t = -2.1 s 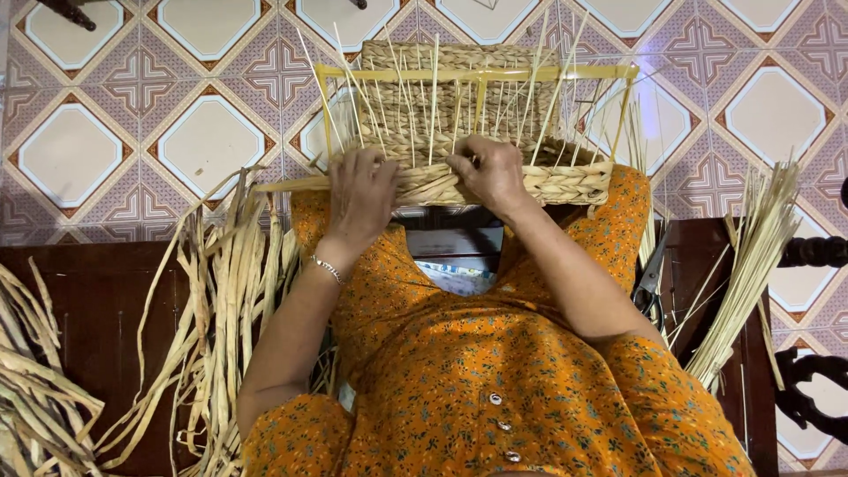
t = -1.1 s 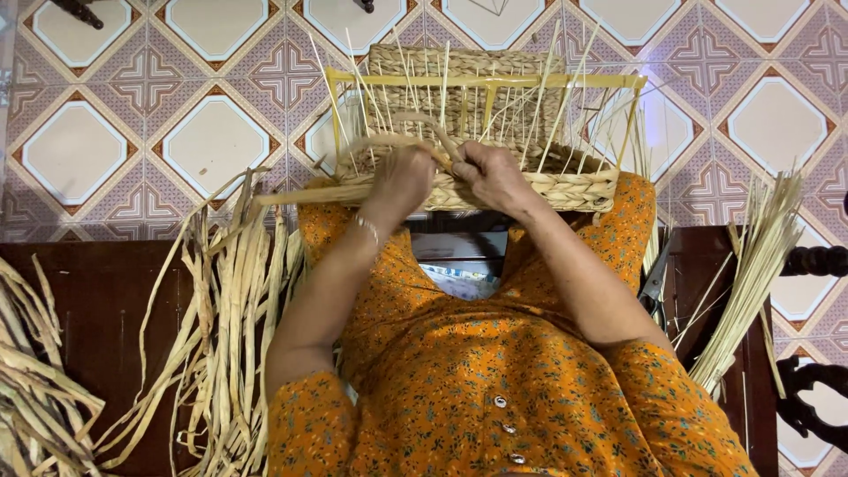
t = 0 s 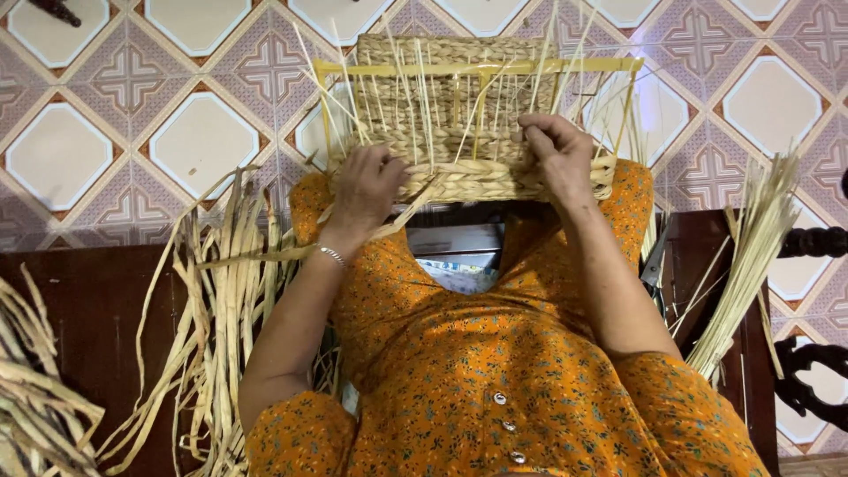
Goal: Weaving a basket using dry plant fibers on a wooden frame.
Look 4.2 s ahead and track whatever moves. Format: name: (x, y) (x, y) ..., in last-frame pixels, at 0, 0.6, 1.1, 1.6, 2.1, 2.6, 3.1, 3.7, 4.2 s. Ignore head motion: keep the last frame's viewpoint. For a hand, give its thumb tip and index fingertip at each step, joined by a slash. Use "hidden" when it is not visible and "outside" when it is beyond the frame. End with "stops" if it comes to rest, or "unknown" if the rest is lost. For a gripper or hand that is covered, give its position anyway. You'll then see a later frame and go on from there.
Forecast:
long dried fiber strand: (298, 252) (296, 254) (286, 258) (295, 251) (240, 203) (290, 148) (291, 192) (270, 239) (270, 238)
thin pale stick: (541, 66) (427, 104) (471, 107) (445, 92) stops
left hand: (409, 173)/(398, 170) (403, 172)/(391, 168) (401, 192)/(381, 210) (409, 204)/(391, 197) (364, 155)/(359, 161) (421, 147)/(421, 149) (366, 173)/(398, 175) (358, 195)/(354, 197) (400, 213)/(373, 205)
right hand: (531, 128)/(521, 119) (446, 170)/(438, 160) (438, 162)/(446, 166) (436, 152)/(449, 133) (418, 176)/(418, 171) (431, 169)/(429, 177) (419, 154)/(420, 158) (421, 148)/(419, 156) (418, 161)/(400, 158)

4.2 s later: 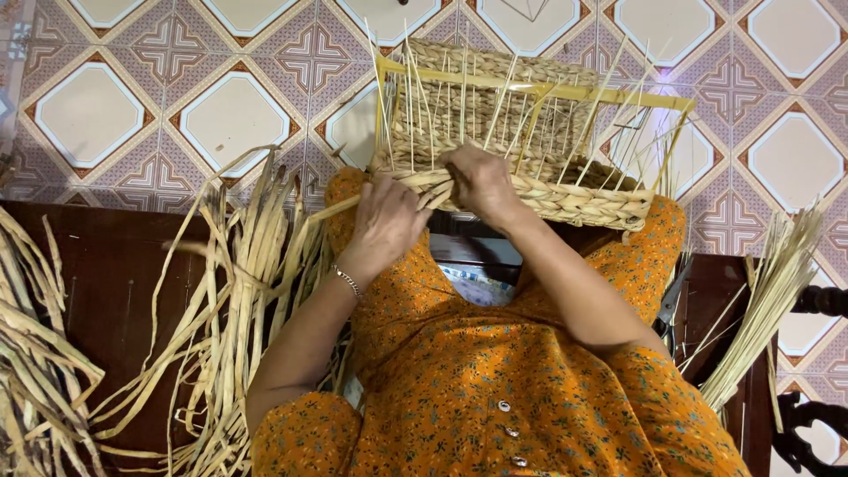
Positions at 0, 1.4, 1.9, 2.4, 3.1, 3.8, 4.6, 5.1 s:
partly woven basket on yellow frame: (522, 155) (531, 159) (520, 155) (543, 142) (548, 149) (542, 156) (552, 154) (554, 144)
long dried fiber strand: (315, 219) (379, 277) (412, 254) (412, 254) (408, 258) (369, 300) (399, 265) (273, 311)
long dried fiber strand: hidden hidden hidden hidden hidden (264, 263) (299, 233) (334, 217)
left hand: (435, 213)/(409, 202) (420, 175)/(417, 166) (417, 169)/(402, 171) (443, 177)/(434, 187) (445, 183)/(429, 191) (301, 204)/(291, 207) (435, 171)/(435, 160) (467, 179)/(467, 181)
right hand: (459, 165)/(442, 160) (450, 175)/(445, 174) (671, 187)/(694, 167) (679, 154)/(689, 139) (467, 178)/(470, 175) (480, 170)/(489, 170) (486, 187)/(491, 180) (481, 174)/(490, 174)

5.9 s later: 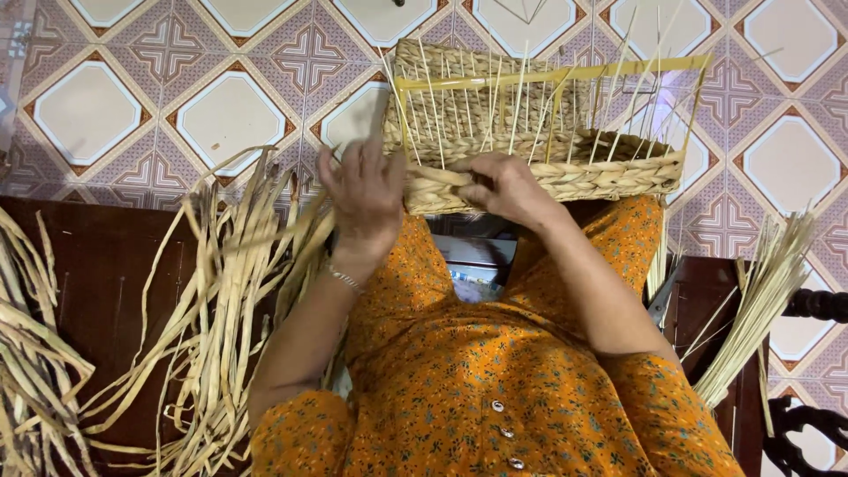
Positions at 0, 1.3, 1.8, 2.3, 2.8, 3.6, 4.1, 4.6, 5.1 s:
long dried fiber strand: hidden (374, 281) (427, 217) (332, 209) (367, 204) (301, 228) (310, 217) (295, 246) (373, 206)
long dried fiber strand: (311, 223) (308, 229) (319, 221) (340, 220) (416, 202) (377, 271) (405, 208) (340, 60) (428, 66)
left hand: (403, 159)/(402, 156) (399, 190)/(396, 196) (428, 230)/(412, 203) (420, 181)/(421, 173) (409, 165)/(418, 163) (409, 185)/(397, 195) (388, 226)/(380, 219) (404, 157)/(402, 147) (405, 134)/(402, 114)
right hand: (458, 187)/(453, 173) (449, 165)/(459, 174) (445, 159)/(440, 159) (438, 176)/(439, 175) (445, 173)/(448, 179) (431, 169)/(440, 176) (429, 158)/(426, 162) (429, 156)/(431, 140) (406, 171)/(419, 168)

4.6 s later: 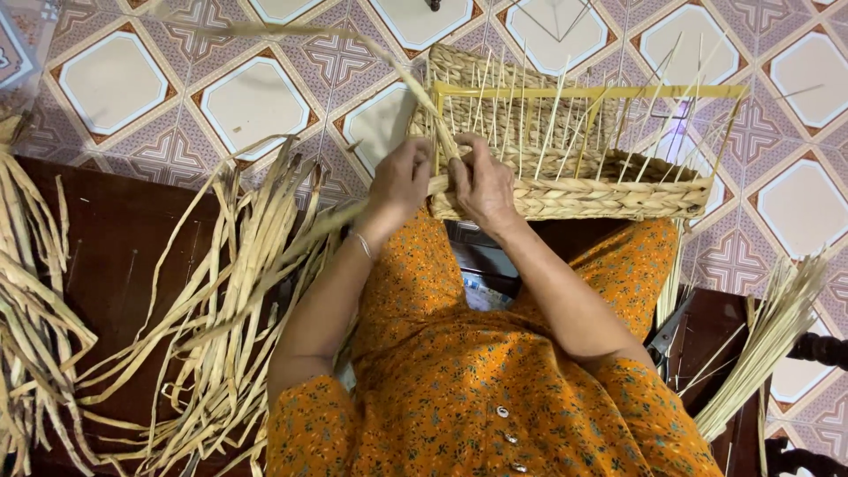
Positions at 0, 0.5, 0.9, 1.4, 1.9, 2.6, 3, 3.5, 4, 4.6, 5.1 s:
partly woven basket on yellow frame: (578, 159) (580, 160) (578, 159) (579, 159) (575, 157) (572, 155) (573, 157) (572, 157) (576, 159) (570, 159) (558, 158)
long dried fiber strand: (318, 232) (401, 200) (389, 215) (370, 229) (386, 209) (331, 161) (306, 92) (367, 77) (412, 72) (409, 84) (424, 105)
long dried fiber strand: (378, 53) (463, 69) (446, 129) (386, 144) (290, 197) (605, 214) (591, 239) (589, 242) (597, 256) (543, 268) (501, 262)
left hand: (428, 156)/(427, 146) (433, 133)/(431, 113) (376, 159)/(384, 169) (352, 173)/(348, 167) (307, 156)/(345, 134) (430, 177)/(433, 185) (419, 171)/(412, 157) (422, 169)/(421, 162) (446, 181)/(446, 175) (435, 176)/(437, 172) (428, 167)/(415, 143)
right hand: (454, 157)/(458, 142) (429, 170)/(442, 168) (431, 162)/(438, 163) (444, 154)/(445, 138) (422, 176)/(424, 162) (446, 159)/(447, 159) (447, 162)/(446, 166) (455, 161)/(442, 149) (452, 143)/(445, 141) (452, 150)/(452, 150) (455, 161)/(463, 164)

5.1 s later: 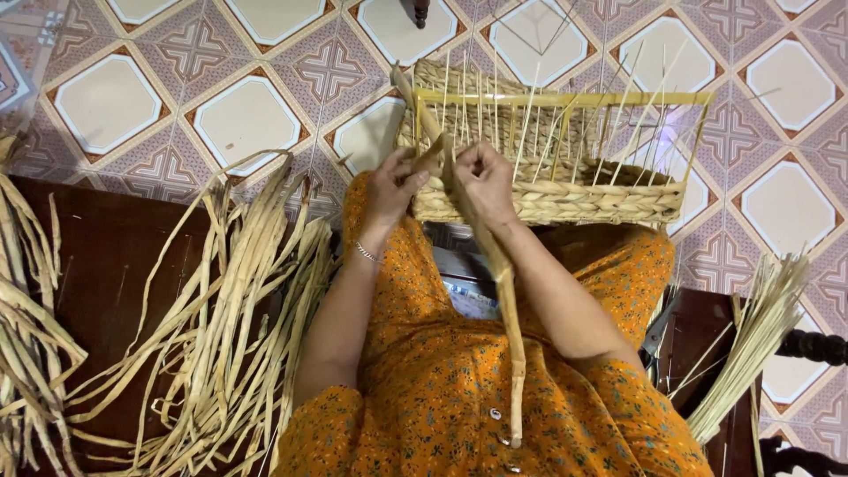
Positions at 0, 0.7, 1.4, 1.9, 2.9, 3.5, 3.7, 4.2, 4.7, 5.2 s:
partly woven basket on yellow frame: (554, 162) (555, 170) (545, 176) (561, 187) (564, 184) (563, 185) (565, 184) stops
long dried fiber strand: (421, 113) (479, 110) (618, 172) (603, 132) (609, 192) (500, 327) (504, 327) (518, 331) (539, 345) (543, 354)
long dried fiber strand: (501, 265) (434, 273) (531, 249) (586, 270) (498, 238) (443, 260) (392, 237) (613, 274) (628, 276) (586, 229)
left hand: (427, 173)/(414, 150) (418, 159)/(412, 133) (422, 169)/(417, 157) (449, 176)/(443, 179) (436, 163)/(435, 162) (432, 162)/(428, 160) (435, 157)/(433, 135) (444, 182)/(439, 181) (451, 162)/(452, 129) (459, 164)/(453, 170)
right hand: (453, 167)/(461, 170) (493, 168)/(483, 169) (580, 194)/(590, 168) (460, 190)/(456, 193) (482, 188)/(481, 176) (454, 187)/(454, 155) (448, 190)/(449, 186) (472, 175)/(497, 175) (504, 197)/(510, 211) (469, 270)/(480, 261)

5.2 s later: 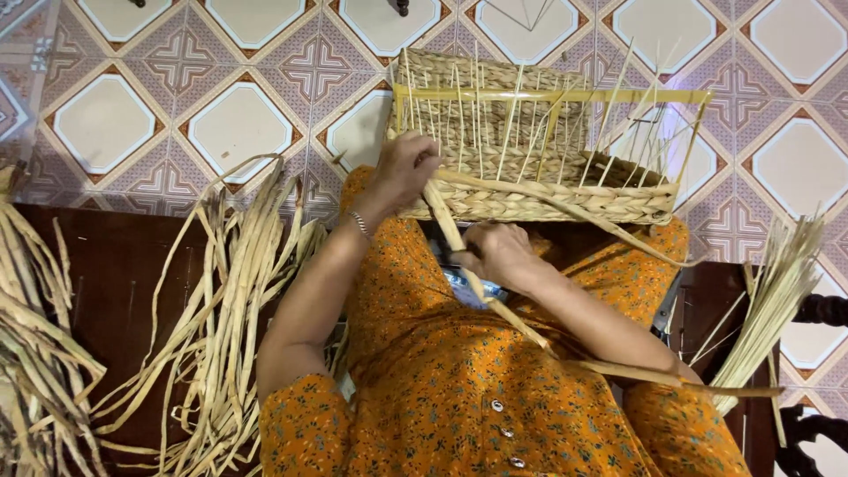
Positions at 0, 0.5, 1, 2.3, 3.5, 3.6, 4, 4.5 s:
long dried fiber strand: (537, 339) (593, 302) (573, 299) (486, 173) (476, 175) (476, 176) (527, 192) (649, 192)
long dried fiber strand: (570, 209) (466, 165) (461, 167) (504, 198) (529, 270) (530, 267) (536, 261) (524, 185)
left hand: (436, 157)/(430, 163) (452, 206)/(438, 188) (442, 175)/(434, 174) (454, 195)/(463, 163) (453, 178)/(447, 175) (455, 175)/(451, 176) (465, 155)/(468, 134) (463, 191)/(481, 172)
right hand: (456, 262)/(467, 252) (500, 150)/(492, 142) (462, 173)/(483, 163) (516, 176)/(520, 177) (498, 167)/(512, 163) (495, 172)/(520, 173) (535, 200)/(539, 196) (549, 177)/(550, 184)

